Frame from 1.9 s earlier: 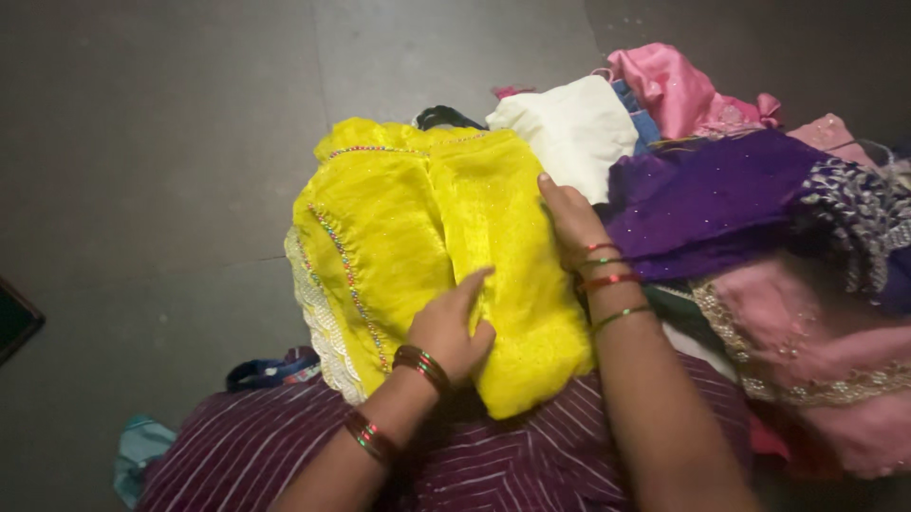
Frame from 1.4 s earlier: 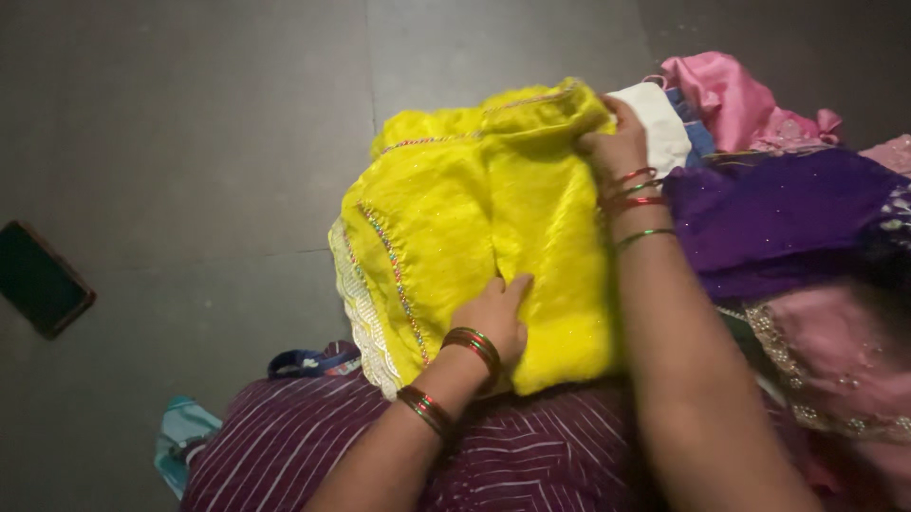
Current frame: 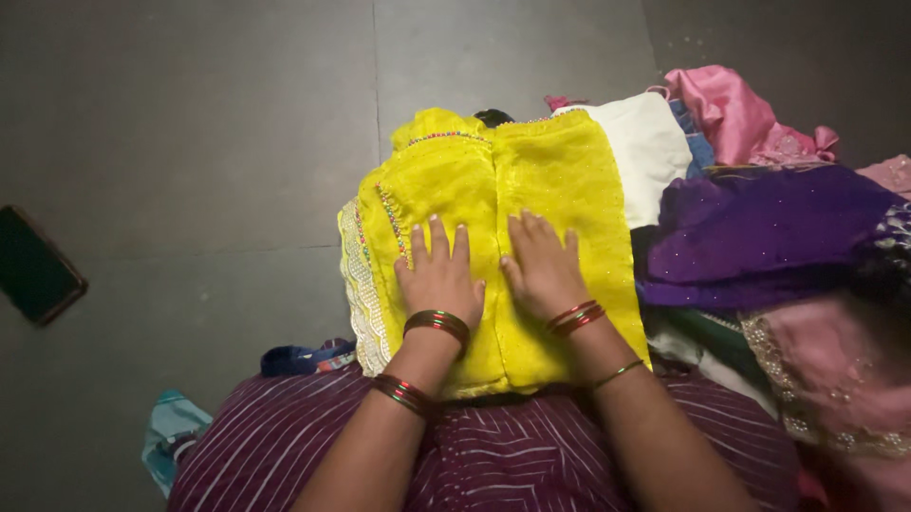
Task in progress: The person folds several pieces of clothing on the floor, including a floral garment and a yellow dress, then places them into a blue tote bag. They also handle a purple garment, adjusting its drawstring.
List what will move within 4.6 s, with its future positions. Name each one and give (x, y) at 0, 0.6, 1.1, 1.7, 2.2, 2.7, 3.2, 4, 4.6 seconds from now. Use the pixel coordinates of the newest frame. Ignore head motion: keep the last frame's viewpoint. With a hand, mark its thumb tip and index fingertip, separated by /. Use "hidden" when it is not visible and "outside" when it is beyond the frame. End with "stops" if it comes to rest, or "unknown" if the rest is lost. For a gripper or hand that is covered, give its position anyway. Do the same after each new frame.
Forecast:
yellow garment with beaded trim: (495, 253) (499, 249) (502, 249) (503, 253) (502, 251) (503, 254) (526, 254) (520, 325) (520, 325)
purple blouse with drawstring: (776, 239) (776, 239) (776, 239) (776, 239) (776, 239) (776, 239) (776, 239) (783, 205) (511, 218)
left hand: (479, 287)/(459, 227) (479, 294)/(456, 225) (482, 291)/(457, 221) (425, 247)/(391, 209) (338, 238)/(313, 204) (380, 248)/(351, 218) (401, 231)/(384, 196) (477, 282)/(477, 254) (392, 239)/(433, 221)
right hand: (504, 264)/(516, 219) (511, 311)/(517, 252) (523, 299)/(523, 253) (526, 266)/(540, 213) (532, 285)/(542, 215) (529, 286)/(541, 217) (738, 228)/(790, 183) (879, 223)/(883, 178) (551, 236)/(554, 193)

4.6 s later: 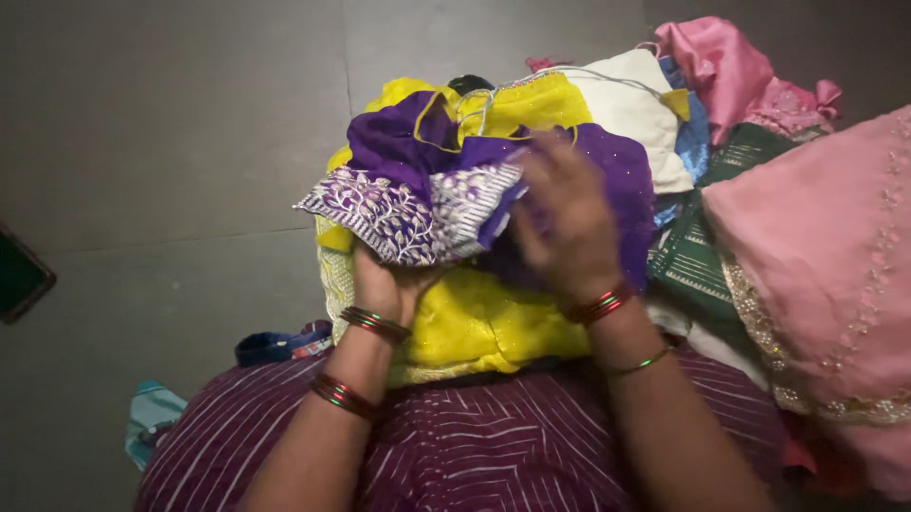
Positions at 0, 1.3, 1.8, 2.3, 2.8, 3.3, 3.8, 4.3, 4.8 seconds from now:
purple blouse with drawstring: (484, 192) (477, 199) (468, 198) (468, 205) (481, 217) (499, 193) (459, 228) (460, 228) (478, 237)
left hand: (361, 220)/(405, 199) (368, 209)/(345, 185) (302, 179)/(296, 154) (349, 132)/(327, 108) (392, 195)/(386, 168) (418, 230)/(418, 206) (393, 192)/(394, 172) (420, 213)/(417, 179) (402, 225)/(410, 182)
right hand: (521, 209)/(520, 164) (606, 191)/(633, 156) (617, 182)/(637, 168) (637, 201)/(631, 183) (574, 175)/(568, 154) (467, 257)/(447, 231) (469, 246)/(465, 214) (473, 263)/(456, 227) (527, 235)/(512, 218)

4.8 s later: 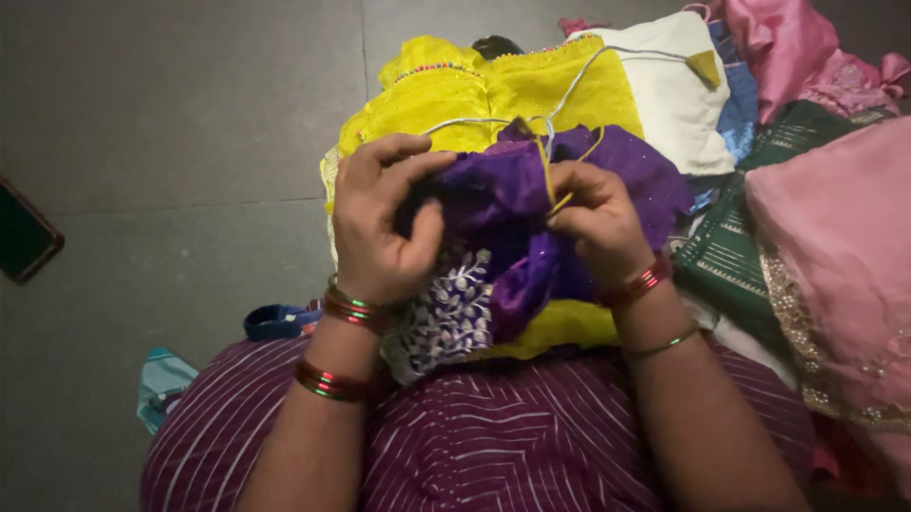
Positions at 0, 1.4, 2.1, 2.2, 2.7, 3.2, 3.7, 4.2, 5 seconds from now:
left hand: (434, 206)/(445, 162) (455, 207)/(468, 186) (478, 203)/(470, 163) (476, 202)/(470, 164) (464, 196)/(459, 159) (453, 195)/(449, 153) (468, 198)/(467, 158) (465, 237)/(483, 154) (447, 228)/(469, 151)
right hand: (555, 221)/(541, 204) (532, 216)/(516, 211) (541, 186)/(540, 183) (545, 178)/(539, 172) (555, 204)/(532, 192) (564, 257)/(519, 185) (538, 228)/(511, 208) (520, 224)/(507, 176) (525, 214)/(514, 189)

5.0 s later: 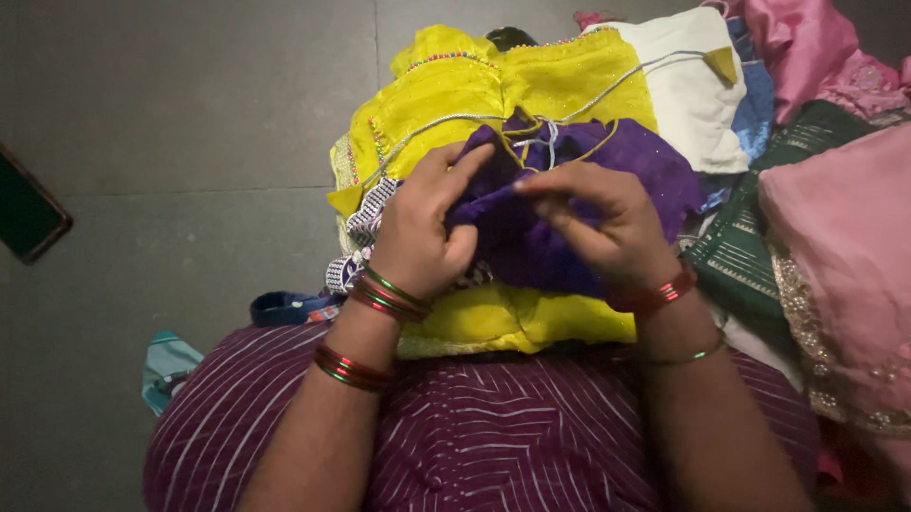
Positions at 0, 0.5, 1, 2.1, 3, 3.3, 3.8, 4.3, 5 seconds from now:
purple blouse with drawstring: (520, 210) (520, 211) (525, 212) (506, 210) (511, 191) (504, 193) (494, 188) (548, 218) (542, 211)
left hand: (461, 224)/(486, 145) (463, 230)/(490, 147) (505, 248)/(507, 171) (440, 179)/(428, 159) (353, 148)/(359, 139) (347, 150)/(353, 143) (371, 152)/(361, 118) (571, 325)/(593, 288) (560, 365)/(587, 343)
right hand: (542, 211)/(531, 185) (554, 231)/(573, 214) (529, 231)/(532, 210) (535, 193)/(544, 156) (664, 153)/(680, 137) (711, 114)/(736, 92) (501, 234)/(499, 192) (544, 219)/(532, 180) (615, 191)/(619, 169)

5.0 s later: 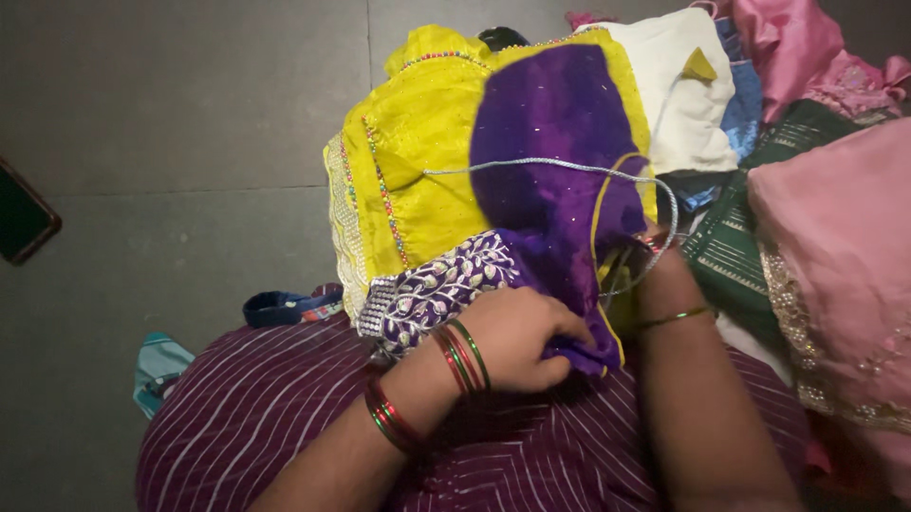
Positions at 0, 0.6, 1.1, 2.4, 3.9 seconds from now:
purple blouse with drawstring: (544, 213) (551, 199) (549, 213) (620, 160) (500, 208)
left hand: (562, 364)/(588, 343) (549, 315)/(572, 287) (501, 206)/(501, 196) (473, 235)/(464, 175) (474, 206)/(463, 139)
right hand: (615, 194)/(620, 173) (566, 224)/(553, 208) (562, 194)/(547, 221) (695, 157)/(738, 109) (565, 177)/(555, 160)

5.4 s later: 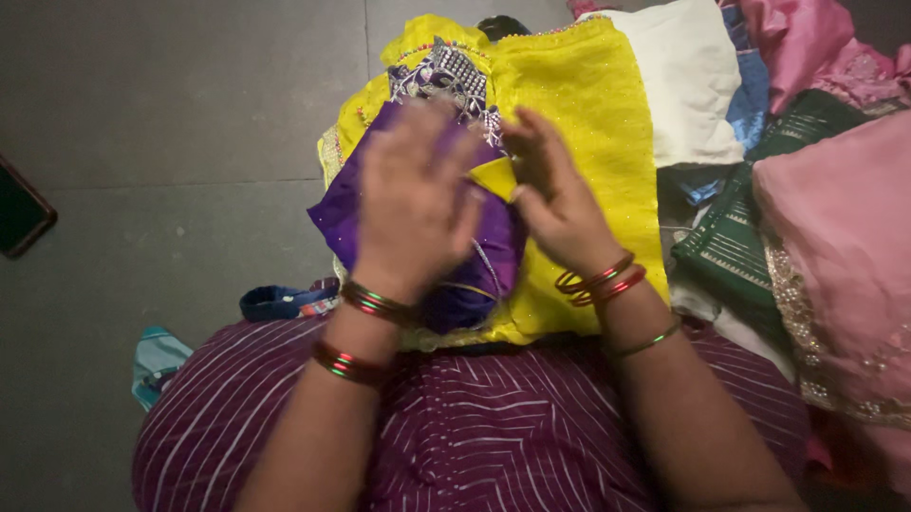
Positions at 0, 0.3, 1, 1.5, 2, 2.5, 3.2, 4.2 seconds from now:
yellow garment with beaded trim: (534, 256) (534, 256) (534, 256) (534, 256) (538, 185) (535, 185) (544, 186) (478, 197)
purple blouse with drawstring: (427, 206) (419, 191) (428, 194) (427, 188) (424, 186) (422, 187) (426, 188) (374, 170)
left hand: (470, 202)/(470, 137) (494, 231)/(483, 178) (466, 199)/(420, 136) (493, 228)/(481, 149) (490, 228)/(477, 148) (491, 225)/(473, 147) (500, 230)/(480, 150) (460, 172)/(459, 158)
right hand: (521, 191)/(528, 110) (574, 162)/(564, 130) (502, 192)/(539, 125) (520, 182)/(520, 149) (610, 167)/(639, 122) (598, 166)/(631, 105) (650, 148)/(662, 67) (499, 199)/(501, 144)

